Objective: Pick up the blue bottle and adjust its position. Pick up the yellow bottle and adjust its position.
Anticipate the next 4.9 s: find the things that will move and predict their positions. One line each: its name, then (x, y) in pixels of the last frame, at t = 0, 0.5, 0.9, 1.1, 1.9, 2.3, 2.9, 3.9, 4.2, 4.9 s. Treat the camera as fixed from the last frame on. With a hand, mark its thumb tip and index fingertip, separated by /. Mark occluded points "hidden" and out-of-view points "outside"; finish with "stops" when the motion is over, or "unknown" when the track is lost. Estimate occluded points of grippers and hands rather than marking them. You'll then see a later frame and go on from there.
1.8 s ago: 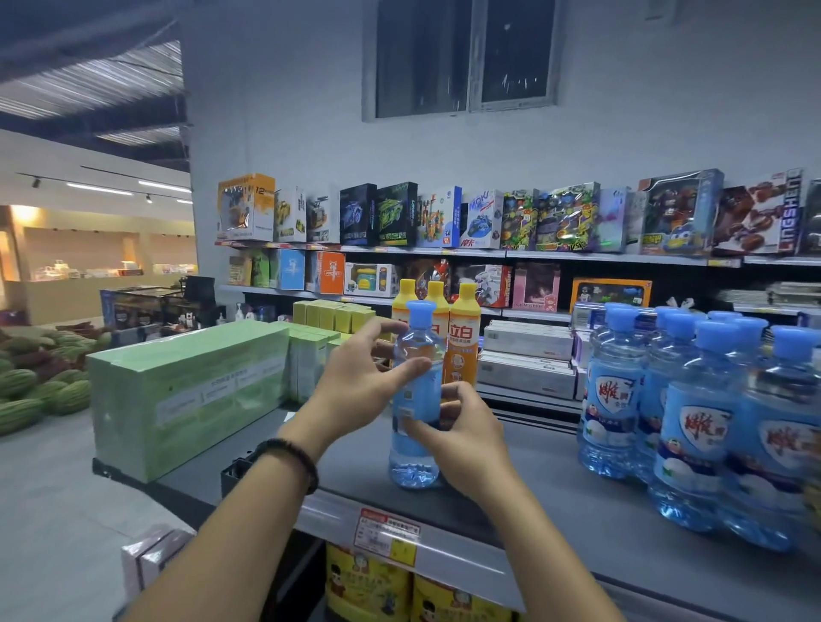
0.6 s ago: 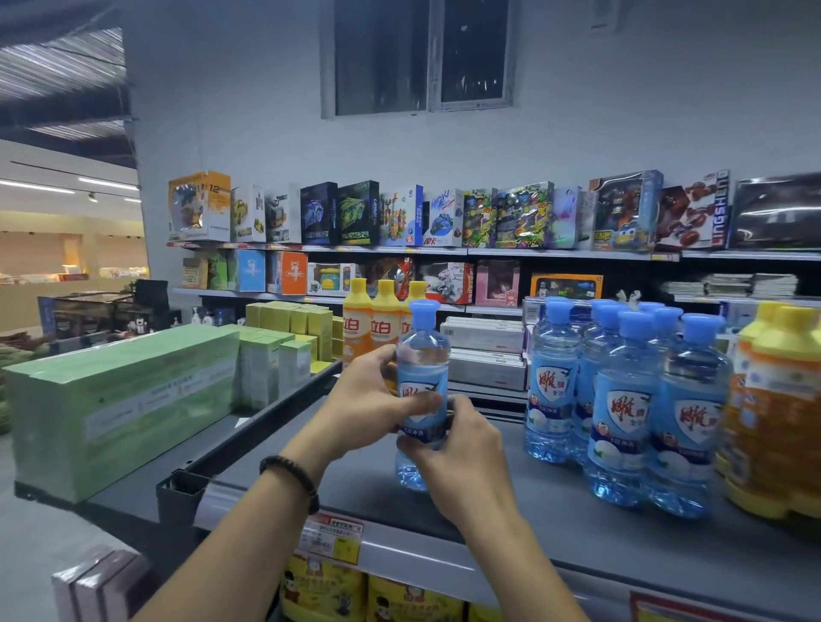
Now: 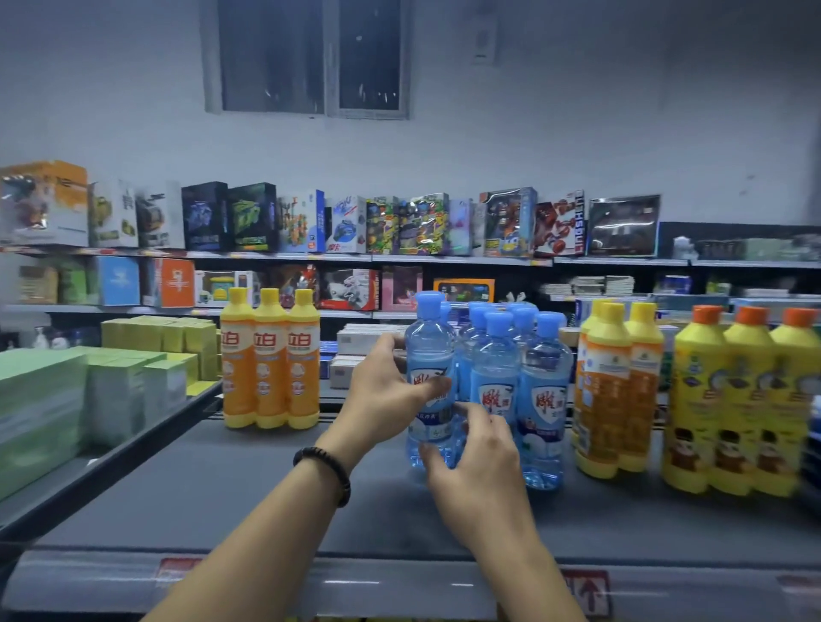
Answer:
clear blue detergent bottle: (430, 382) (446, 394) stops
yellow bottle with orange label: (603, 391) (603, 391) (603, 391) (603, 391) (604, 386) (610, 393) (605, 417) (586, 424) (485, 385) (252, 368)
left hand: (448, 380)/(420, 348) (466, 378)/(443, 351) (469, 411)/(441, 367) (471, 409)/(435, 356) (602, 480)/(576, 477) (601, 478)/(580, 477) (611, 492)/(612, 449) (617, 498)/(601, 439) (501, 456)/(487, 411) (212, 453)/(200, 426)
right hand: (425, 439)/(453, 401) (459, 446)/(498, 390) (467, 446)/(501, 398) (480, 442)/(503, 403) (583, 404)/(653, 384) (587, 406)/(640, 398) (587, 440)/(633, 421) (587, 450)/(597, 409) (475, 419)/(495, 371) (202, 384)/(239, 359)

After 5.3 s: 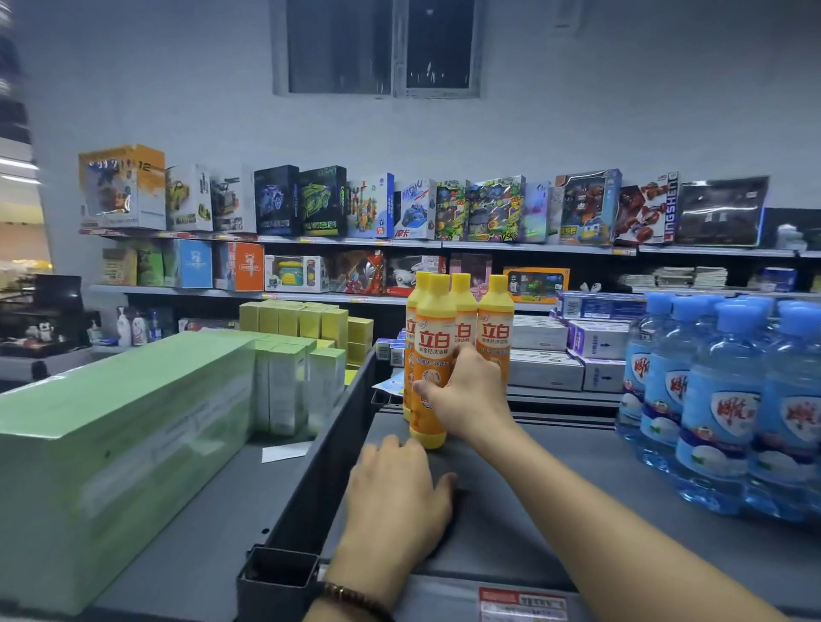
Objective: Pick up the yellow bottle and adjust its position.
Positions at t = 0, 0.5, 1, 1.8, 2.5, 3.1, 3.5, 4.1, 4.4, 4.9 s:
left hand: (452, 468)/(417, 459) (451, 470)/(420, 463) (498, 458)/(473, 433) outside outside outside outside outside outside outside
right hand: (415, 378)/(442, 353) (402, 377)/(433, 347) (468, 382)/(479, 380) outside outside outside outside outside outside outside

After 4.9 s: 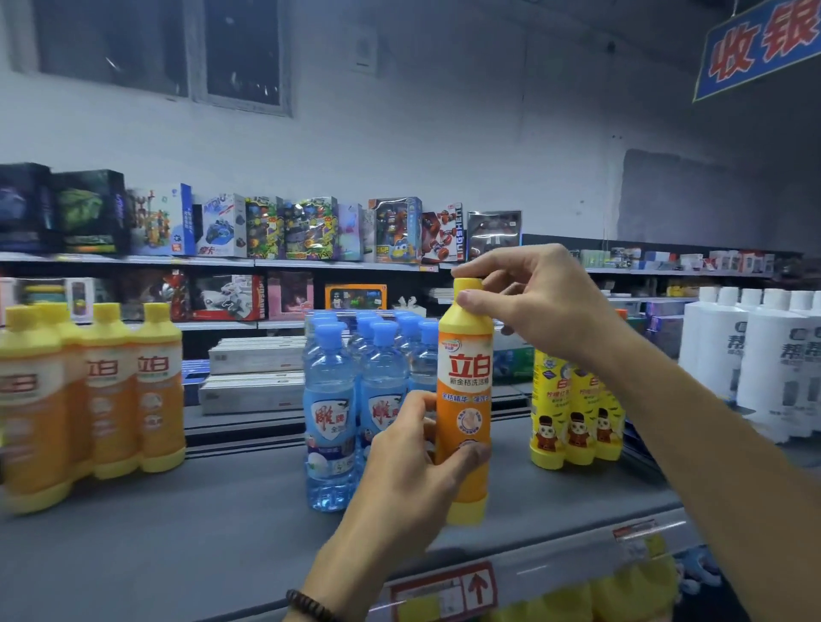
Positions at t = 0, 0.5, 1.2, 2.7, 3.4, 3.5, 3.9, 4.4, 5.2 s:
yellow bottle with orange label: (464, 400) (191, 400) (89, 407) stops
yellow bottle with orange label: (474, 369) (474, 369) (474, 369) (474, 369) (474, 369) (474, 369) (475, 377) (501, 408) (500, 422)
left hand: (484, 436)/(460, 406) (211, 439)/(183, 408) (59, 456)/outside (256, 439)/(240, 434) (506, 472)/(482, 464) (505, 474)/(481, 461) (503, 473)/(480, 471) (513, 456)/(475, 424) (518, 469)/(501, 424)
right hand: (459, 290)/(456, 272) (166, 284)/(179, 267) (64, 307)/(80, 295) (242, 298)/(251, 309) (486, 329)/(489, 300) (478, 322)/(487, 292) (459, 312)/(472, 305) (482, 310)/(499, 309) (491, 342)/(513, 314)

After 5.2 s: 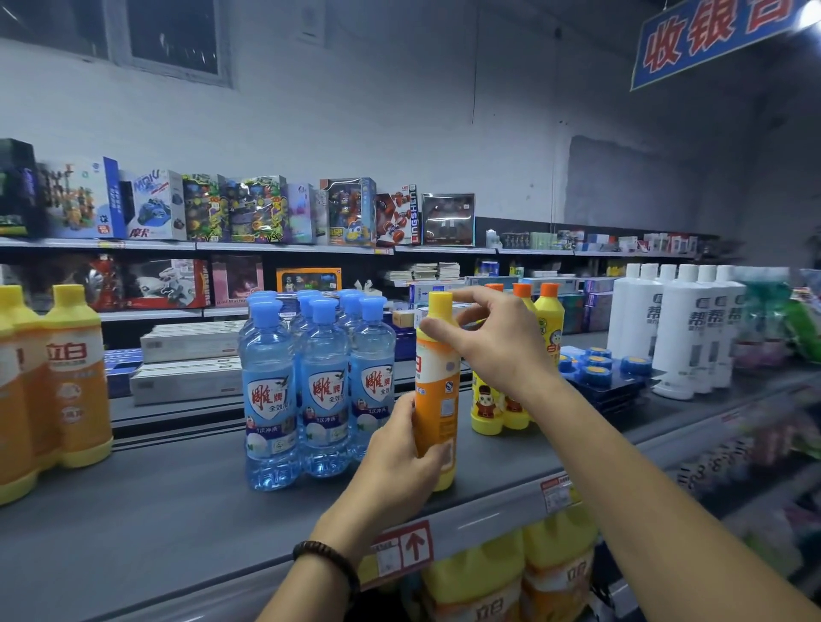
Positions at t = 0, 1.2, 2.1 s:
yellow bottle with orange label: (437, 391) (165, 378) (62, 391)
left hand: (453, 434)/(439, 393) outside outside
right hand: (425, 314)/(447, 287) (122, 380)/(156, 341) (21, 394)/(57, 360)

